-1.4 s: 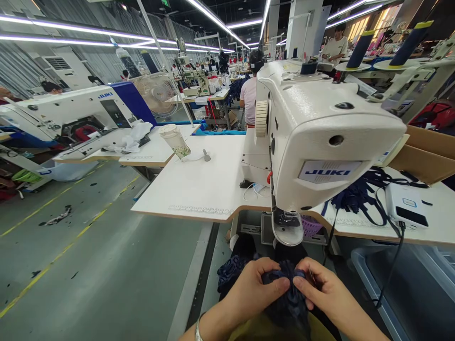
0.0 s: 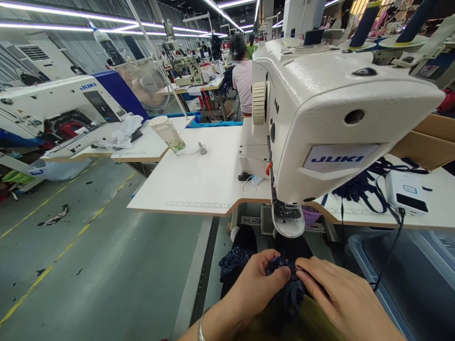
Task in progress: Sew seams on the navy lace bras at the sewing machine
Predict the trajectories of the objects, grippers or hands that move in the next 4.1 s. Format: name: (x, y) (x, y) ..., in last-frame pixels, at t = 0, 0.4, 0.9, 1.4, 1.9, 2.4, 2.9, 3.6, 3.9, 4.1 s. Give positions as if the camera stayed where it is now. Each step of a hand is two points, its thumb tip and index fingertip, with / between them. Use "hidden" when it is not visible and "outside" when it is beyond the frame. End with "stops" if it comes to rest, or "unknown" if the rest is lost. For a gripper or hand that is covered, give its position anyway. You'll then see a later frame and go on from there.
small bunch of navy lace bras: (289, 282) (289, 283) (292, 287) (289, 286) (289, 283) (289, 282) (294, 287) (295, 289) (301, 295) (304, 300)
black thread snips: hidden hidden (322, 272) (329, 269) (311, 275) (310, 274) (342, 282) (322, 290) (337, 280) (346, 278)
left hand: (291, 269)/(284, 275) (293, 273)/(285, 277) (297, 272)/(290, 275) (292, 267)/(292, 268) (298, 272)/(295, 277) (299, 274)/(296, 278) (302, 277)/(294, 285) (307, 279)/(295, 284) (315, 294)/(305, 297) (316, 296)/(304, 301)
right hand: (308, 276)/(296, 265) (306, 277)/(295, 269) (309, 274)/(304, 264) (316, 267)/(309, 267) (309, 279)/(298, 267) (308, 279)/(297, 266) (312, 277)/(308, 266) (309, 282)/(311, 288) (321, 285)/(324, 297) (332, 282)/(330, 297)

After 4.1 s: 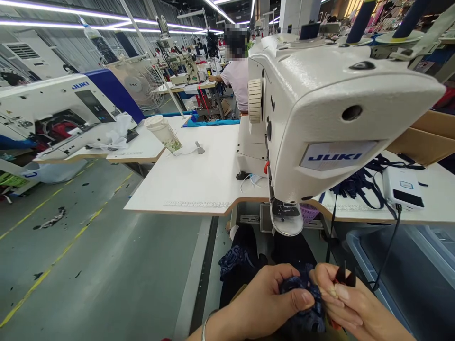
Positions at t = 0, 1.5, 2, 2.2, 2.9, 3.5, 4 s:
small bunch of navy lace bras: (303, 299) (296, 287) (290, 286) (292, 283) (287, 281) (288, 283) (201, 249)
black thread snips: (345, 277) (332, 294) (376, 274) (348, 273) (319, 280) (316, 277) (312, 263)
left hand: (315, 295)/(303, 300) (303, 281)/(299, 289) (301, 276)/(294, 283) (303, 275)/(298, 283) (298, 277)/(292, 282) (297, 281)/(303, 279) (236, 251)/(239, 253)
right hand: (331, 281)/(329, 296) (321, 284)/(306, 276) (341, 266)/(346, 287) (324, 259)/(323, 272) (295, 277)/(297, 282) (296, 280)/(283, 246) (298, 261)/(309, 267)

